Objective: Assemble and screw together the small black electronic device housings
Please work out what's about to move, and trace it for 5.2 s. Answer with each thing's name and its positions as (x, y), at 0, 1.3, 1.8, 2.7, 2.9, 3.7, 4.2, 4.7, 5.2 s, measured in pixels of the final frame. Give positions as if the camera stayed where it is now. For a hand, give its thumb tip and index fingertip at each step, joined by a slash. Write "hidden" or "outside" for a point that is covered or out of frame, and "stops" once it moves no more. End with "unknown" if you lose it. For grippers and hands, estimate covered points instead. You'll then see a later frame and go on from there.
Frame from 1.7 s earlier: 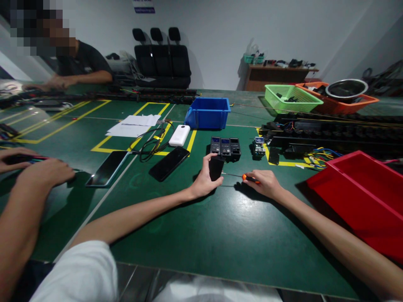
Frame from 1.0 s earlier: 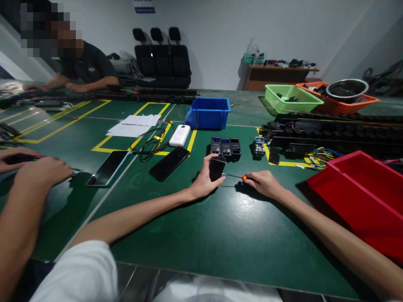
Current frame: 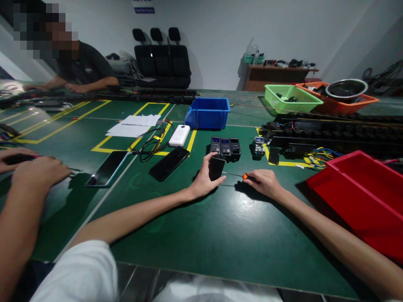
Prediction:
small black device housing: (217, 169) (217, 167) (217, 167) (217, 168) (213, 165) (216, 172) (223, 171) (225, 173) (230, 181)
orange and black screwdriver: (249, 177) (250, 176) (250, 177) (250, 176) (250, 175) (249, 176) (252, 170) (252, 167) (244, 171)
left hand: (225, 178)/(216, 154) (226, 176)/(217, 151) (226, 176)/(217, 151) (226, 176)/(217, 153) (223, 172)/(213, 153) (216, 164)/(210, 151) (221, 168)/(215, 164) (221, 168)/(220, 165) (227, 178)/(227, 172)
right hand: (245, 182)/(246, 178) (246, 179)/(247, 177) (246, 180)/(248, 176) (245, 180)/(246, 177) (245, 179)/(246, 176) (245, 180)/(247, 176) (250, 174)/(249, 167) (244, 184)/(241, 169) (240, 195)/(238, 173)

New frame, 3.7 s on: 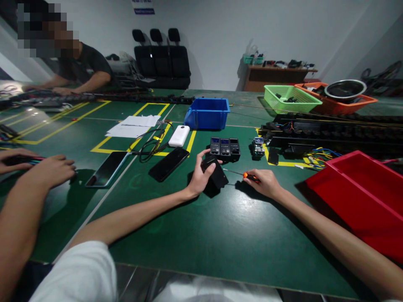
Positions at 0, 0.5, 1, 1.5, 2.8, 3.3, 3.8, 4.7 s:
small black device housing: (216, 172) (223, 172) (224, 174) (230, 181) (219, 169) (215, 168) stops
orange and black screwdriver: (249, 176) (251, 170) (251, 168) (244, 171) (250, 169) (248, 176) stops
left hand: (215, 164)/(210, 151) (220, 169)/(214, 164) (221, 168)/(219, 165) (227, 178)/(226, 172) (223, 176)/(218, 159) stops
right hand: (245, 180)/(246, 176) (249, 174)/(248, 167) (243, 184)/(240, 169) (240, 195)/(237, 174) (249, 173)/(248, 162) (247, 180)/(242, 177) stops

